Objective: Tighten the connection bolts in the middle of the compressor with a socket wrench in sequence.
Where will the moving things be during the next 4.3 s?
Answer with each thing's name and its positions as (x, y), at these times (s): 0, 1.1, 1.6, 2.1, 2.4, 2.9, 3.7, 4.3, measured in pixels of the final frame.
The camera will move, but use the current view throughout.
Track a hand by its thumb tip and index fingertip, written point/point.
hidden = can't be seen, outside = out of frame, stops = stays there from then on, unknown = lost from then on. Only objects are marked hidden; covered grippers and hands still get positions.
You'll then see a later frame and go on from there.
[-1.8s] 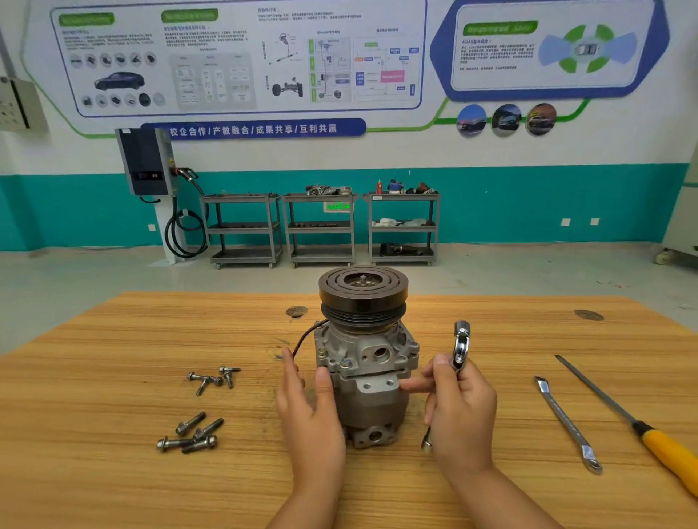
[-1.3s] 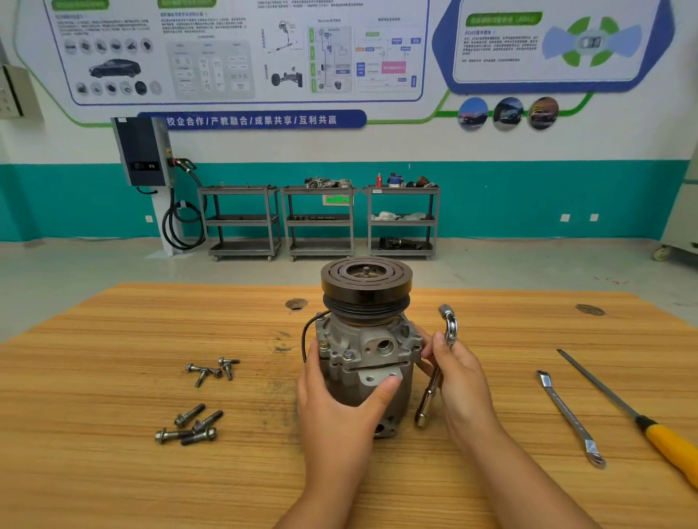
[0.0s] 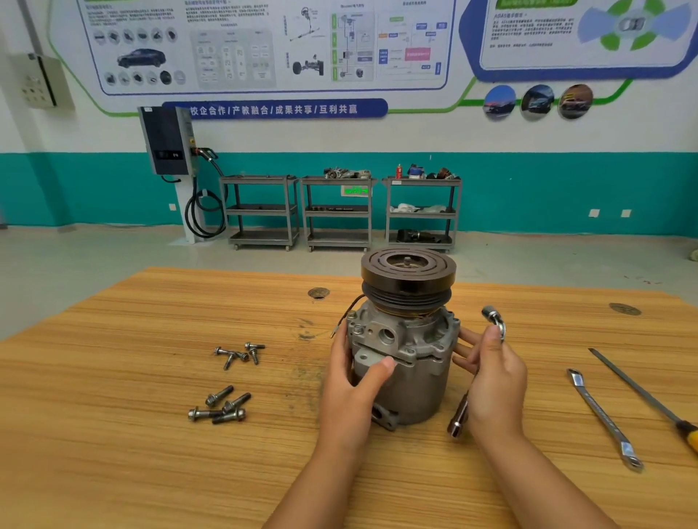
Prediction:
L-shaped chrome socket wrench: (479, 371) (489, 370) (482, 365) (475, 353) (471, 352) (466, 350) (480, 302) (434, 254)
short steel flange bolt: (241, 356) hidden hidden (344, 307) (402, 327) (405, 336) (410, 345) (409, 349)
left hand: (398, 364)/(355, 315) (261, 342)/(250, 346) (264, 338)/(264, 332) (343, 302)/(339, 292) (402, 331)/(400, 317) (405, 336)/(405, 328) (405, 352)/(404, 338) (416, 247)/(423, 236)
right hand: (494, 326)/(469, 361) (495, 335)/(469, 349) (486, 331)/(464, 345) (465, 332)/(459, 356) (462, 344)/(459, 355) (457, 365)/(453, 367) (469, 330)/(474, 303) (429, 303)/(427, 287)

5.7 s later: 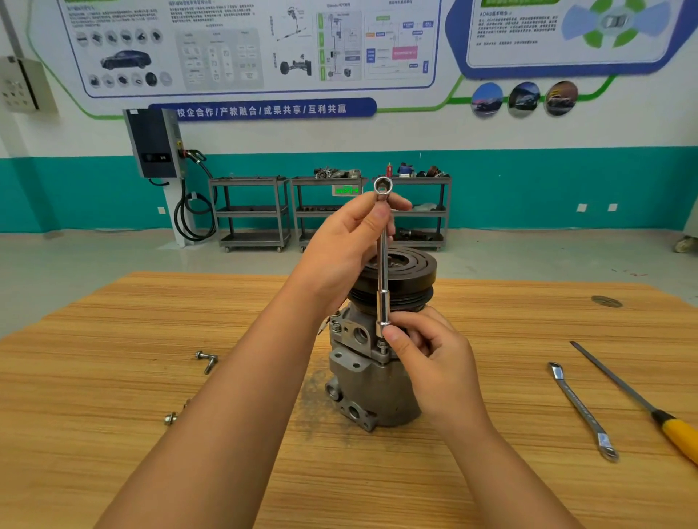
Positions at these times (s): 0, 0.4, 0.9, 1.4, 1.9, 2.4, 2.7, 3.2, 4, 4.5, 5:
L-shaped chrome socket wrench: (383, 260) (388, 271) stops
left hand: (387, 204)/(412, 209) (402, 221)/(409, 221) (400, 224)/(403, 226) (397, 221)/(410, 224) (403, 221)/(402, 251) (392, 251)/(396, 265) (387, 249)/(403, 259) (395, 253)/(400, 260) (378, 243)/(408, 256) (390, 250)/(404, 261) (384, 248)/(406, 259)

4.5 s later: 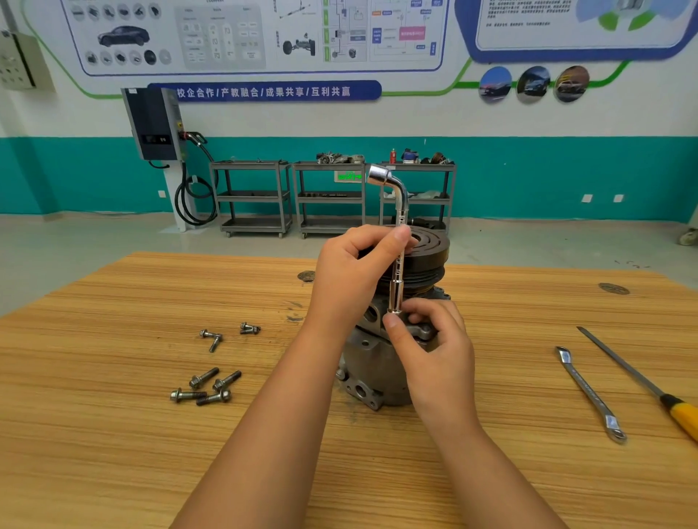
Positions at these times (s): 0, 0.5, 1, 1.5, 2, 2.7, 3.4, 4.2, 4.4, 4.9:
left hand: (404, 225)/(418, 237) (397, 223)/(420, 234) (406, 230)/(419, 238) (400, 226)/(422, 237) (405, 228)/(423, 239) (407, 231)/(426, 237) (417, 238)/(425, 246) (417, 234)/(425, 239) (417, 238)/(423, 241) (403, 230)/(427, 237)

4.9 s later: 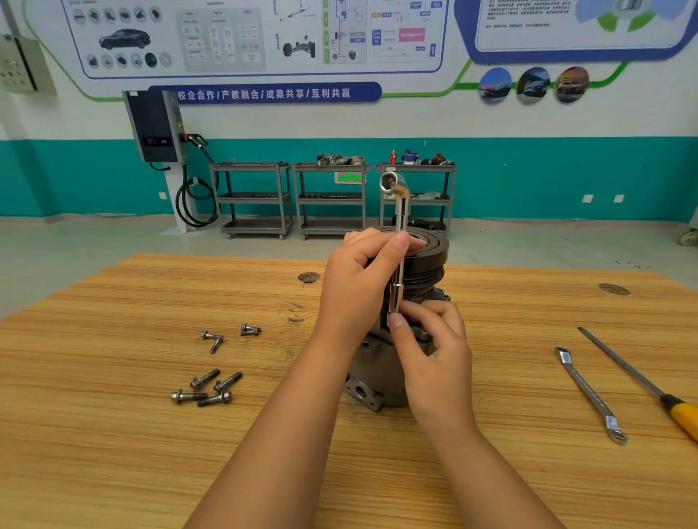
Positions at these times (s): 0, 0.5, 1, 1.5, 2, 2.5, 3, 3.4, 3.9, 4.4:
left hand: (402, 231)/(426, 239) (417, 237)/(422, 251) (403, 230)/(431, 227) (412, 233)/(435, 227) (421, 239)/(433, 233) (415, 235)/(431, 244) (411, 233)/(428, 224) (400, 227)/(429, 228) (415, 233)/(432, 238) (412, 232)/(434, 239)

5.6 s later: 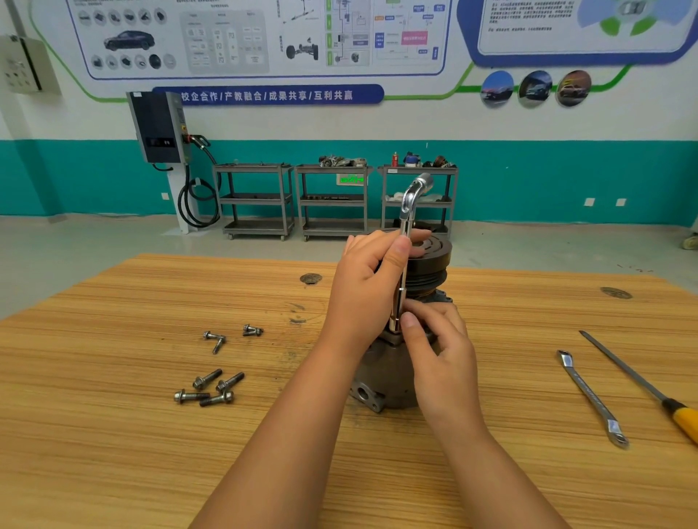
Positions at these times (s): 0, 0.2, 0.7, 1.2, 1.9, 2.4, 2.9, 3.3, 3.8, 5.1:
left hand: (402, 233)/(432, 237) (400, 231)/(433, 236) (412, 234)/(434, 228) (404, 231)/(434, 230) (403, 229)/(435, 227) (416, 233)/(438, 232) (400, 229)/(434, 233) (417, 234)/(437, 234) (401, 232)/(433, 228) (416, 236)/(436, 236)
right hand: (398, 311)/(394, 301) (395, 310)/(393, 301) (385, 314)/(392, 309) (388, 315)/(392, 309) (392, 314)/(393, 300) (384, 318)/(393, 311) (392, 313)/(391, 304) (385, 318)/(394, 312) (394, 312)/(391, 305) (386, 316)/(396, 313)

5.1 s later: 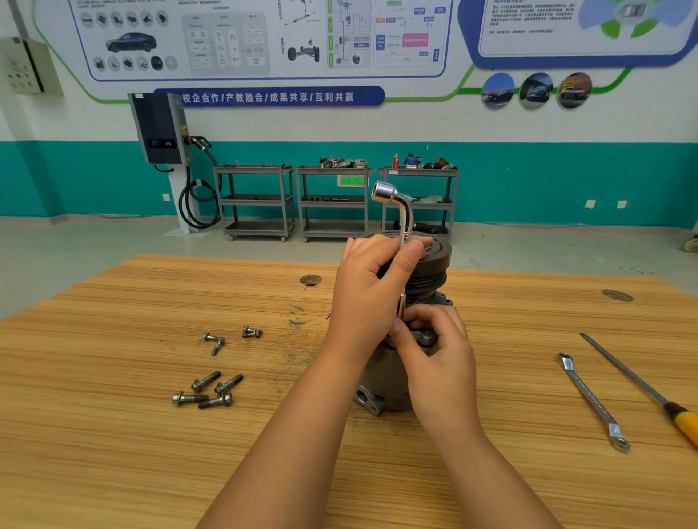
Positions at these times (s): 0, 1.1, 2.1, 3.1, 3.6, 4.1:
L-shaped chrome socket wrench: (404, 263) (403, 265) (404, 263) (404, 265) (417, 220) (402, 271)
left hand: (415, 239)/(436, 238) (402, 233)/(433, 237) (399, 237)/(433, 236) (411, 238)/(436, 236) (444, 183)/(456, 176) (459, 165)/(431, 215)
right hand: (385, 319)/(395, 316) (397, 316)/(392, 305) (398, 312)/(390, 306) (388, 317)/(390, 305) (385, 316)/(388, 313) (423, 310)/(392, 310)

